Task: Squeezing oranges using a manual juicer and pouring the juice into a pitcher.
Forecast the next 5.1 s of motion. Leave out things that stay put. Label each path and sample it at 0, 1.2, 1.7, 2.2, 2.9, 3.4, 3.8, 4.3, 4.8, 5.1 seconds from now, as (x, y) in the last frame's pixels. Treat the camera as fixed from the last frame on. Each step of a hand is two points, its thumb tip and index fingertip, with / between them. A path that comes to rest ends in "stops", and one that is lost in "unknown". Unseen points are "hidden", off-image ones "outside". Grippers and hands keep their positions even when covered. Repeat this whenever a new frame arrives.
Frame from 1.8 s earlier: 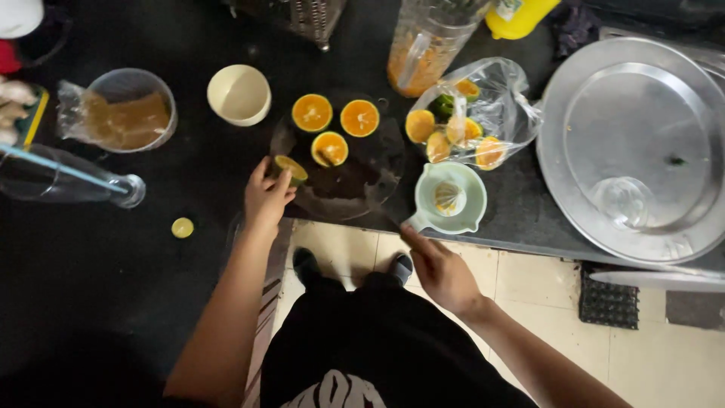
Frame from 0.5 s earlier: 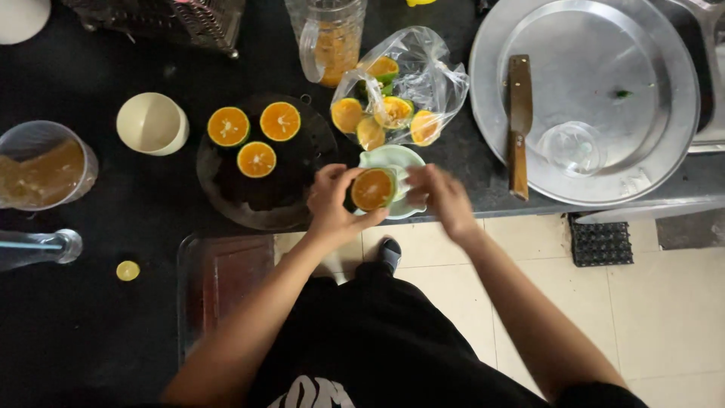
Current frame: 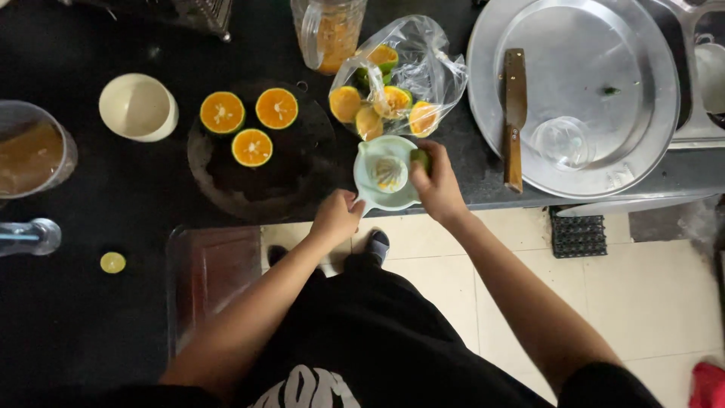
green-skinned orange half: (420, 160) (382, 175) (390, 169) (391, 178) (387, 169) (400, 163) (393, 179) (388, 175) (400, 164) (397, 172)
left hand: (365, 207)/(352, 200) (364, 216)/(362, 221) (362, 217)/(359, 222) (364, 212)/(362, 216) (363, 212)/(360, 214) (363, 208)/(359, 213) (362, 206)/(352, 214) (363, 210)/(357, 214) stops
right hand: (411, 168)/(417, 145) (378, 182)/(385, 166) (381, 166)/(389, 160) (392, 194)/(388, 167) (376, 174)/(394, 158) (386, 147)/(423, 147) (391, 197)/(382, 160) (383, 190)/(394, 171) (395, 154)/(409, 155) (401, 175)/(381, 167)

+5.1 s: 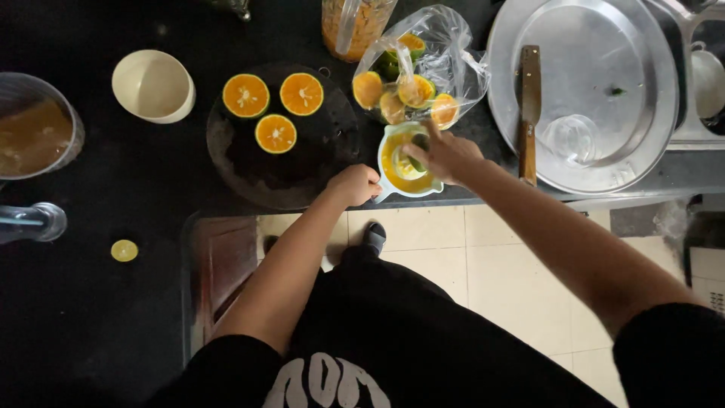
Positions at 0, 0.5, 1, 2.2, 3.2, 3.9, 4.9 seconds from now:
green-skinned orange half: (418, 153) (418, 152) (409, 158) (410, 154) (463, 95) (440, 56) (440, 56)
green-skinned orange half: (275, 134) (275, 134) (275, 134) (275, 134) (275, 134) (275, 134) (398, 117)
right hand: (420, 157)/(399, 148) (413, 176)/(398, 150) (400, 163)/(418, 142) (401, 166)/(410, 141) (474, 67)/(465, 89) (368, 110)/(366, 92) (391, 140)/(403, 115)

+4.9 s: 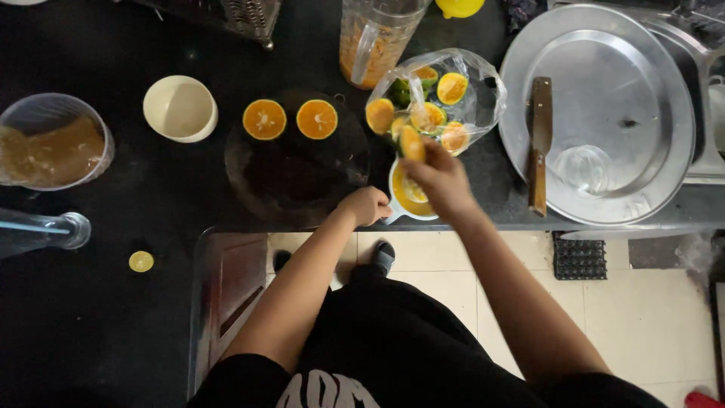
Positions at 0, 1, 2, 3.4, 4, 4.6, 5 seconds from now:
green-skinned orange half: (411, 145) (428, 184) (416, 176) (423, 183) (414, 183) (418, 180) (422, 185)
left hand: (390, 212)/(385, 214) (388, 212)/(383, 215) (384, 213)/(378, 218) stops
right hand: (403, 166)/(416, 142) (416, 193)/(428, 167) (407, 182)/(416, 165) (418, 199)/(422, 171) (403, 192)/(416, 179) (416, 165)/(426, 175) (416, 199)/(417, 169)

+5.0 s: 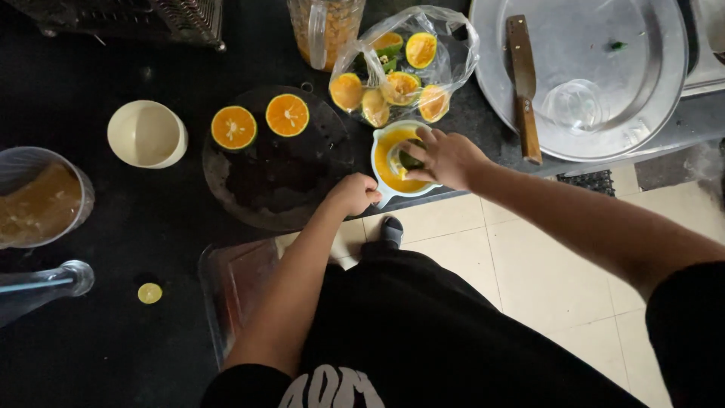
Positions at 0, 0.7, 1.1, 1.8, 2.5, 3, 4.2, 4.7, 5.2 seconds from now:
green-skinned orange half: (411, 156) (408, 147) (410, 151) (409, 153) (404, 147) (407, 150) (433, 150) (448, 50) (438, 47)
pale green manual juicer: (404, 159) (404, 157) (403, 161) (405, 160) (406, 157) (406, 158) (409, 153) (414, 155) (417, 148)
left hand: (377, 198)/(373, 202) (375, 200)/(369, 204) (374, 198)/(369, 203) (376, 199)/(367, 203) (379, 197)/(370, 201) (379, 196)/(373, 199) (380, 189)/(377, 195) (383, 191)/(380, 193) (388, 185)/(386, 184)
right hand: (407, 173)/(402, 142) (395, 141)/(405, 143) (404, 150)/(402, 120) (406, 174)/(395, 146) (394, 167)/(395, 145) (405, 168)/(398, 152) (433, 123)/(435, 137) (454, 33)/(457, 48) (320, 132)/(317, 99)

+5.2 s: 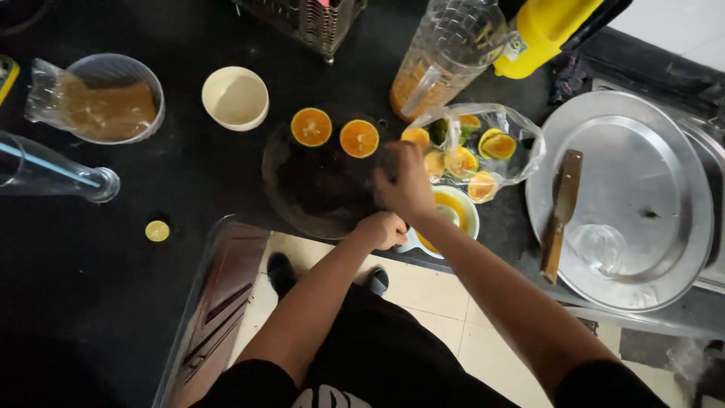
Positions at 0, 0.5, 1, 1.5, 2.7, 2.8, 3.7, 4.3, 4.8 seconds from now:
green-skinned orange half: (359, 138) (373, 142) (517, 227) (444, 227) (445, 221) (445, 220) (442, 227) (444, 218) (451, 226)
left hand: (405, 242)/(403, 240) (407, 244)/(407, 238) (403, 246)/(398, 245) (401, 247)/(395, 250) (398, 251)/(393, 250) (396, 250)/(391, 249) (405, 249)/(401, 247) stops
right hand: (377, 172)/(389, 145) (360, 160)/(392, 130) (561, 236)/(508, 209) (426, 237)/(444, 207) (429, 220)/(436, 210) (431, 217)/(439, 208) (428, 237)/(437, 216) (438, 211)/(453, 215) (441, 239)/(447, 214)

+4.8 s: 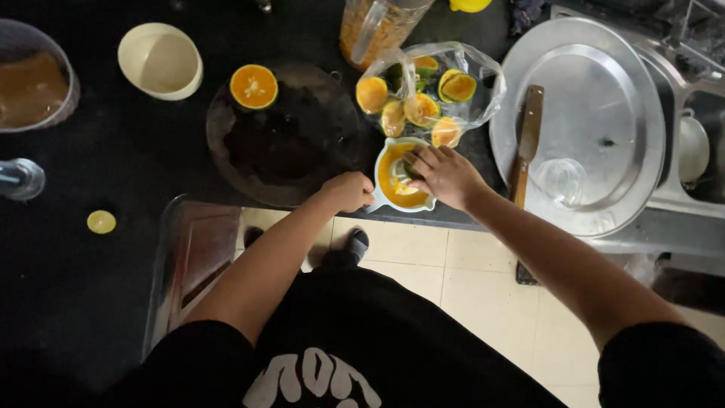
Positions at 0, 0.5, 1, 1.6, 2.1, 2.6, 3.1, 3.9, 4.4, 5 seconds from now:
right hand: (405, 184)/(409, 157) (401, 186)/(414, 156) (408, 194)/(406, 167) (407, 179)/(410, 166) (411, 146)/(427, 160) (404, 183)/(403, 161) (393, 166)/(402, 161) (413, 183)/(424, 145) (398, 180)/(413, 160) (413, 142)/(422, 148)

